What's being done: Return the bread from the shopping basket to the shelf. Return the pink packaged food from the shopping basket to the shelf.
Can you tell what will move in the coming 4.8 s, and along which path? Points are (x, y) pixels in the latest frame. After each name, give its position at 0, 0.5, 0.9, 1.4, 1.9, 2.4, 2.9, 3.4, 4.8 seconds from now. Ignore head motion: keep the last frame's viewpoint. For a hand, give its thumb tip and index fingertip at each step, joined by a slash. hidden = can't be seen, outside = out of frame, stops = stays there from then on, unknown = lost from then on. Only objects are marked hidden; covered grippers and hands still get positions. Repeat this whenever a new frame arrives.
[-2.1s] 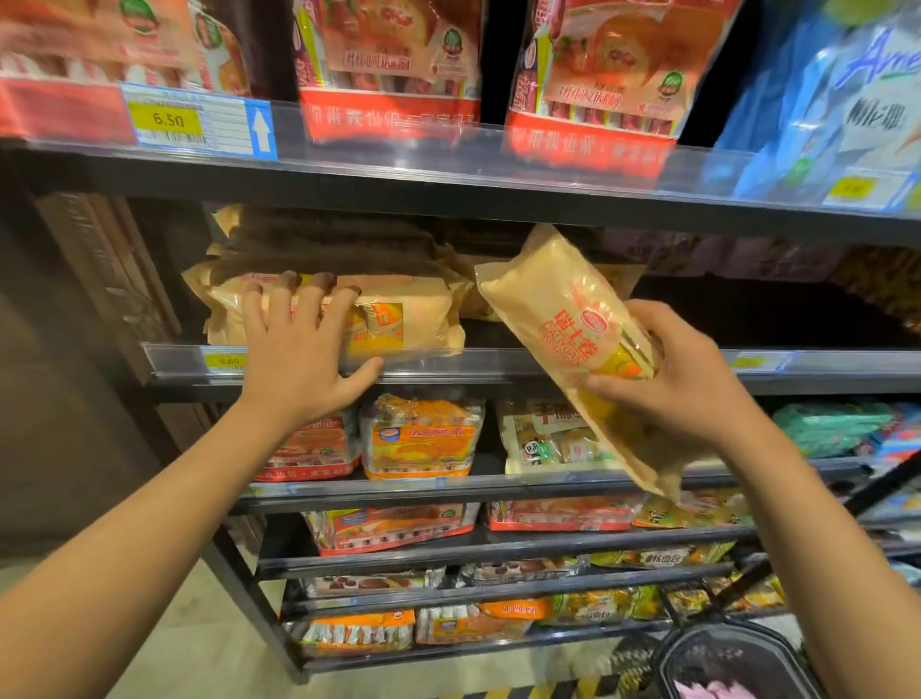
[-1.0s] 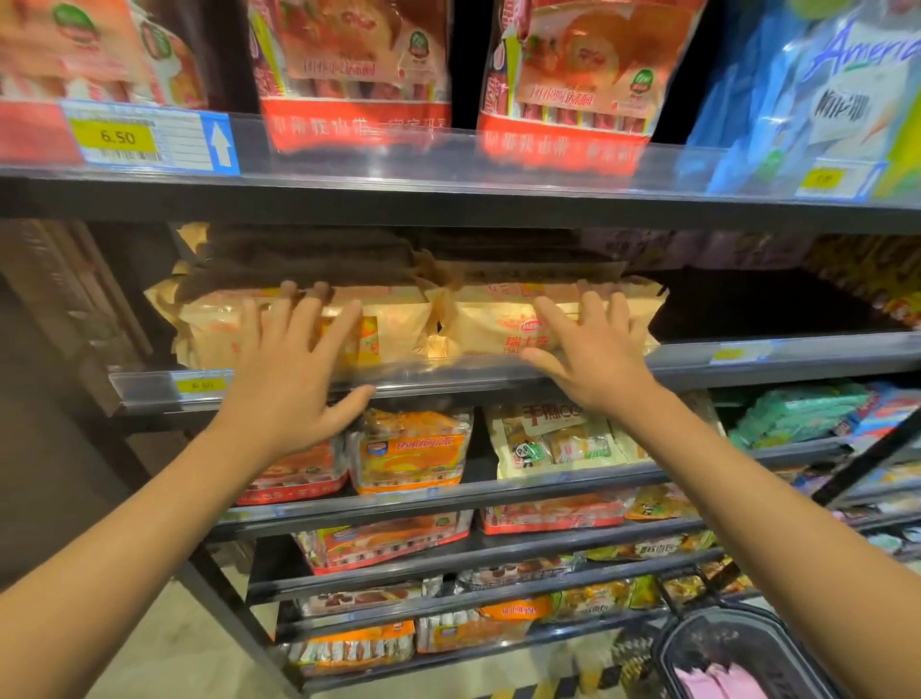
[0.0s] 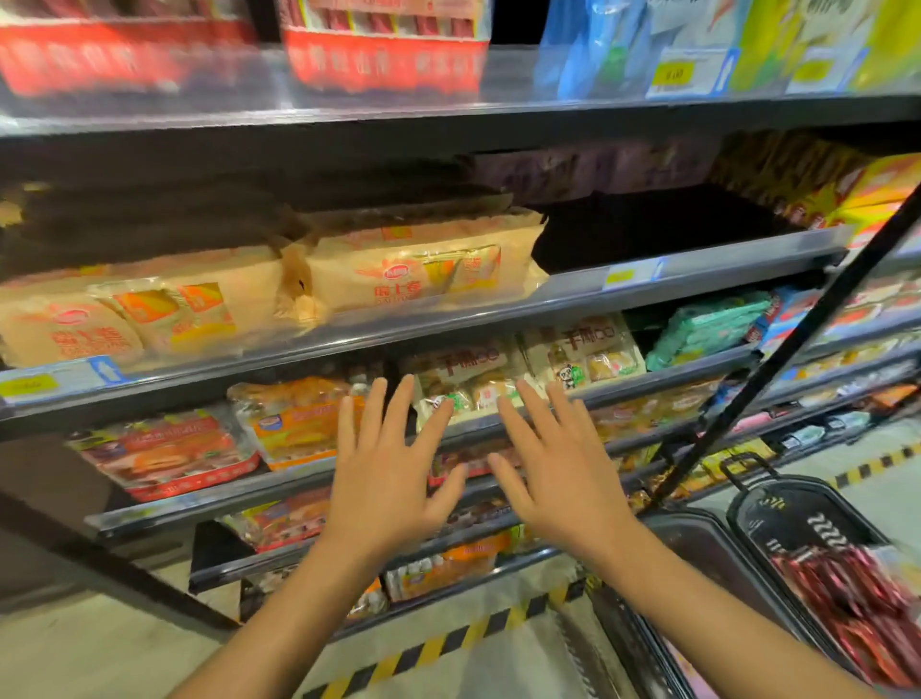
pink Swiss roll pack: (682, 637) (682, 637) (682, 637) (682, 637) (682, 637) (678, 634) (668, 639) (682, 618) (786, 455)
pink Swiss roll pack: (720, 624) (720, 624) (720, 624) (720, 624) (720, 624) (707, 608) (702, 618) (751, 676) (857, 489)
left hand: (464, 465)/(444, 402) (659, 565)/(618, 513) (783, 649)/(737, 590) (791, 594)/(755, 560) (723, 591)/(710, 572) (658, 614)/(662, 605) (653, 624)/(656, 603) (696, 631)/(668, 605) (808, 485)/(764, 469)
right hand: (492, 452)/(500, 399) (674, 594)/(679, 553) (819, 697)/(826, 671) (842, 664)/(857, 665) (788, 631)/(794, 645) (727, 657)/(746, 655) (711, 654)/(733, 659) (740, 674)/outside (856, 527)/(863, 504)

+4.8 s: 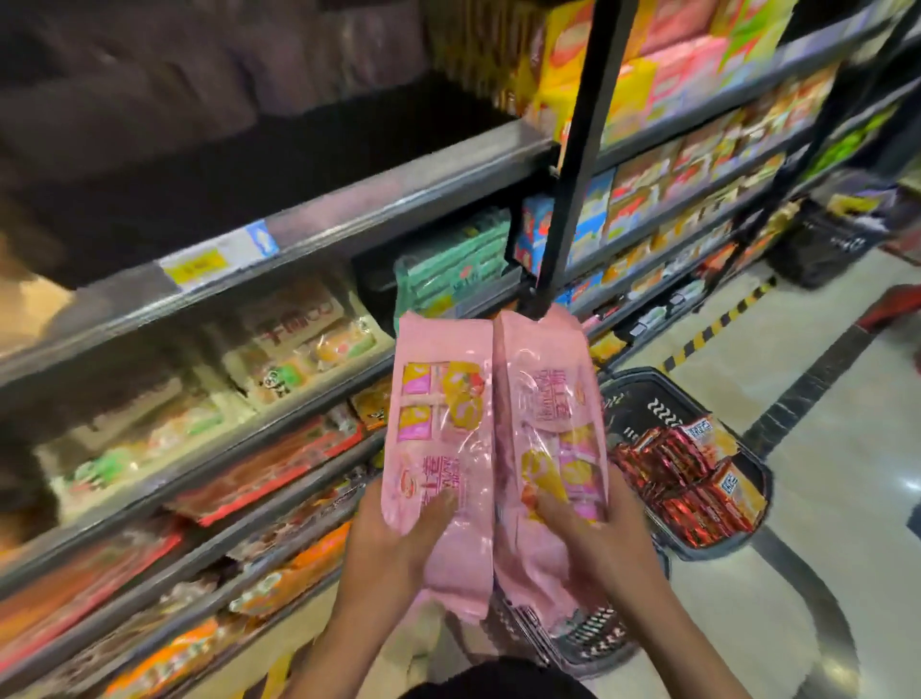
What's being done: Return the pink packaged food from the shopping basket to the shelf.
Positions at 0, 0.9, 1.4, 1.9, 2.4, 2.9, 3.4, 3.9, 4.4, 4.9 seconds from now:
pink Swiss roll pack: (439, 458) (217, 332) (184, 150) (185, 147) (185, 141) (175, 133) (143, 126) (136, 124) (123, 114) (123, 114)
pink Swiss roll pack: (551, 454) (405, 282) (447, 219) (448, 199) (423, 176) (426, 172) (439, 167) (432, 165) (428, 157) (396, 81)
left hand: (462, 490)/(437, 470) (250, 390)/(217, 366) (189, 188)/(126, 154) (137, 168)/(128, 126) (130, 181)/(113, 110) (257, 189)/(217, 209) (240, 184)/(225, 167) (220, 179)/(205, 170) (289, 218)/(252, 222) (290, 221)/(247, 222)
right hand: (535, 511)/(552, 475) (381, 352)/(419, 303) (446, 270)/(461, 233) (446, 253)/(460, 215) (428, 227)/(440, 189) (438, 231)/(448, 190) (452, 223)/(461, 187) (446, 221)/(456, 187) (447, 205)/(452, 152) (444, 101)/(433, 35)

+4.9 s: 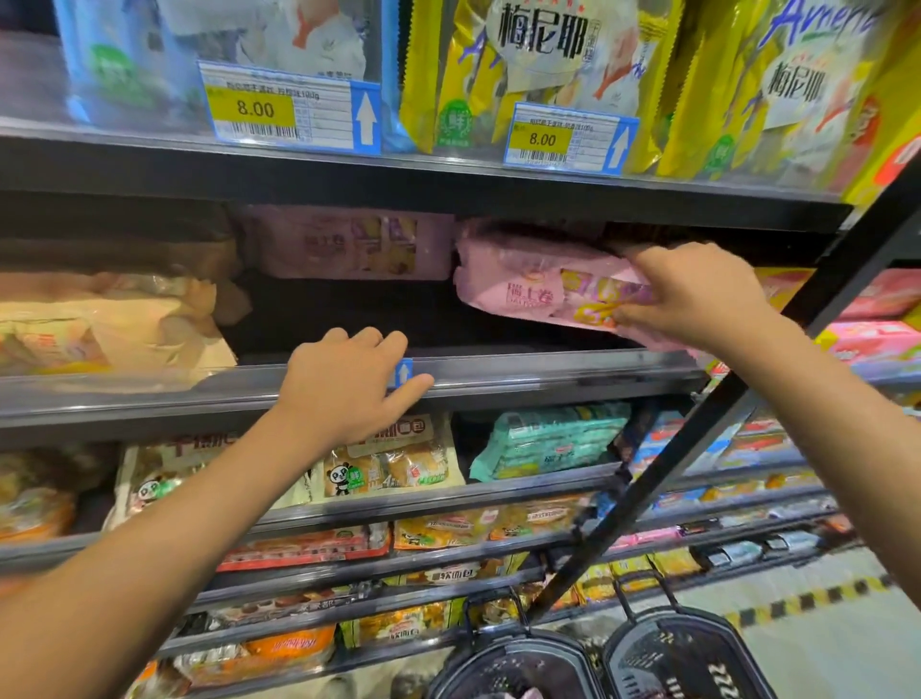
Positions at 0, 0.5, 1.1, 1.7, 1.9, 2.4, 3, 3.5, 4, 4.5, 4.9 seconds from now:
pink Swiss roll pack: (576, 285) (555, 278) (547, 260) (528, 253) (532, 250) stops
left hand: (435, 374)/(396, 352) (434, 370)/(398, 354) (437, 371)/(398, 357) (438, 375)/(398, 352) (438, 374)/(396, 356) (436, 375)/(406, 338) (514, 500)/(506, 433) outside/(504, 684) outside outside outside
right hand: (613, 315)/(624, 259) (584, 295)/(583, 256) (562, 254)/(564, 253) (531, 267)/(541, 226) (505, 285)/(514, 255) (510, 276)/(527, 274) (552, 504)/(580, 470) outside outside outside outside

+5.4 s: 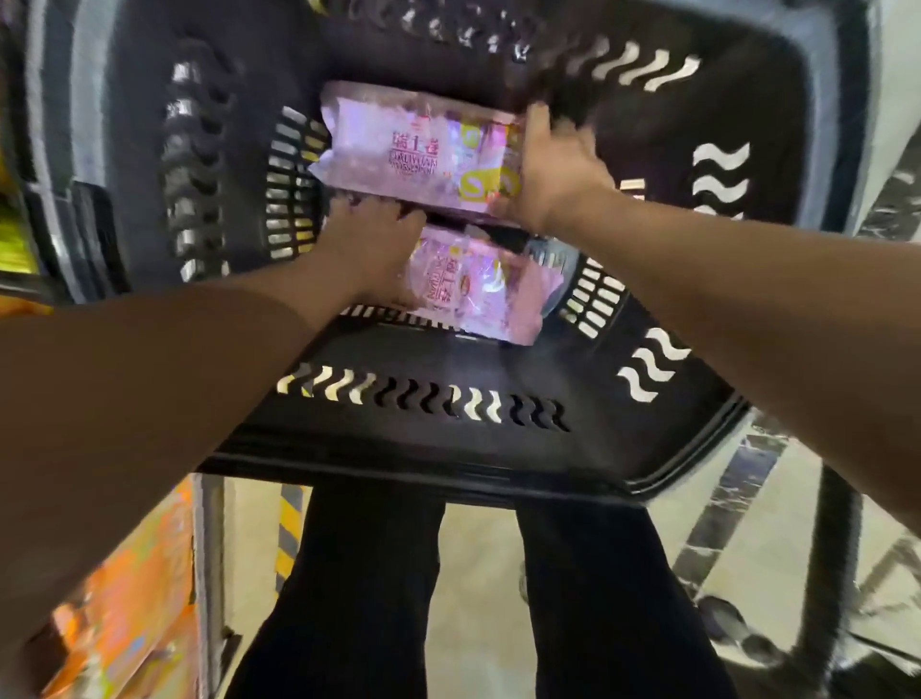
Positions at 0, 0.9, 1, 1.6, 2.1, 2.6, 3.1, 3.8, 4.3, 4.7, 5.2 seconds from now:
pink Swiss roll pack: (453, 278) (384, 368) (376, 417) hidden hidden hidden hidden hidden hidden hidden hidden
pink Swiss roll pack: (429, 151) (592, 242) (669, 278) hidden hidden hidden hidden hidden hidden hidden hidden
left hand: (420, 307)/(410, 224) (421, 390)/(353, 328) (428, 433)/(328, 417) unknown
right hand: (491, 207)/(541, 111) (570, 283)/(650, 261) (642, 309)/(679, 321) unknown

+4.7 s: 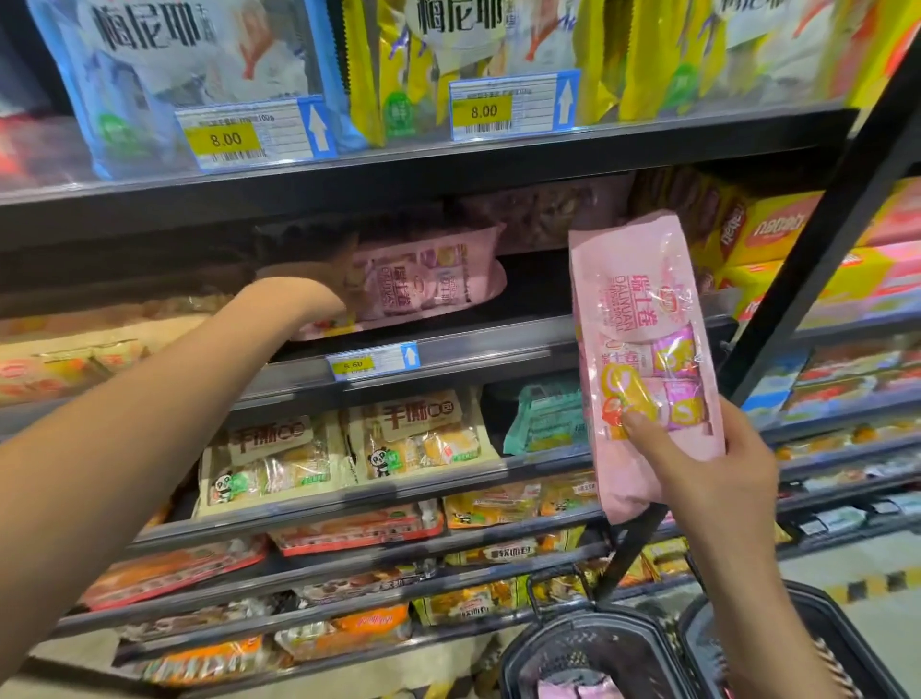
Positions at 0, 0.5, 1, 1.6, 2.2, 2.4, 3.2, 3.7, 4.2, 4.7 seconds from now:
pink Swiss roll pack: (403, 281) (385, 274) (362, 268) stops
pink Swiss roll pack: (645, 360) (629, 359) (610, 350) (595, 342) (599, 305) (612, 269) (573, 247) (579, 243) (567, 239) (564, 242)
left hand: (359, 309)/(341, 310) (364, 301)/(350, 274) (407, 286)/(370, 297) (405, 289)/(360, 312) (452, 357)/(423, 337) (455, 368)/(417, 345) (456, 364)/(423, 339) (458, 364)/(421, 341) (456, 364)/(420, 343) (458, 356)/(430, 332)
right hand: (633, 418)/(659, 399) (618, 420)/(647, 392) (602, 407)/(634, 371) (595, 394)/(630, 353) (606, 357)/(645, 304) (634, 303)/(673, 234) (608, 270)/(609, 200) (603, 270)/(639, 273) (570, 280)/(602, 260) (505, 284)/(522, 265)

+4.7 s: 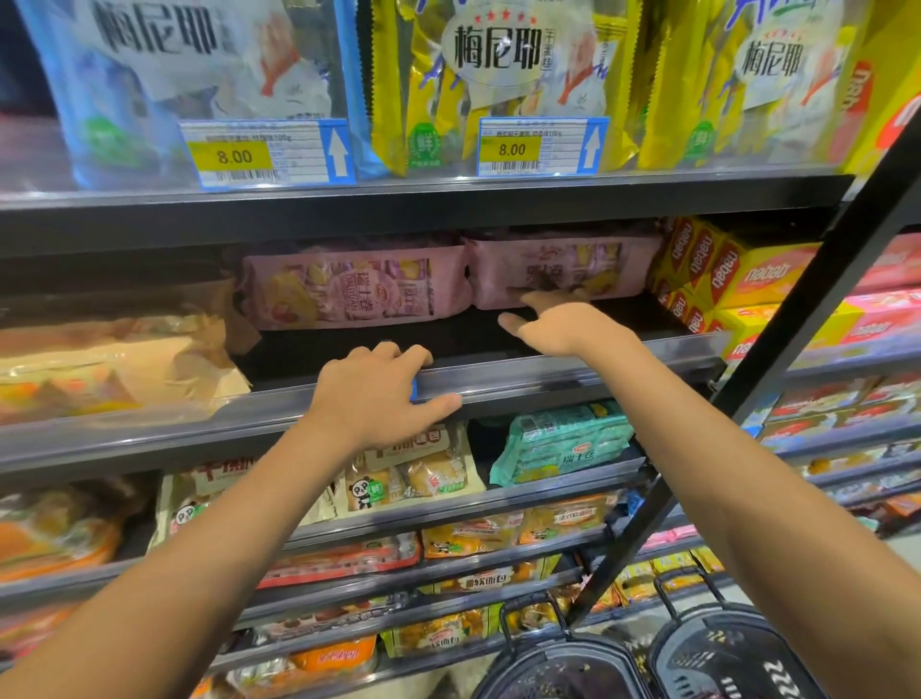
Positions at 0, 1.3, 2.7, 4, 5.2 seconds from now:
left hand: (459, 391)/(426, 361) outside outside outside outside
right hand: (504, 315)/(519, 295) outside outside outside outside

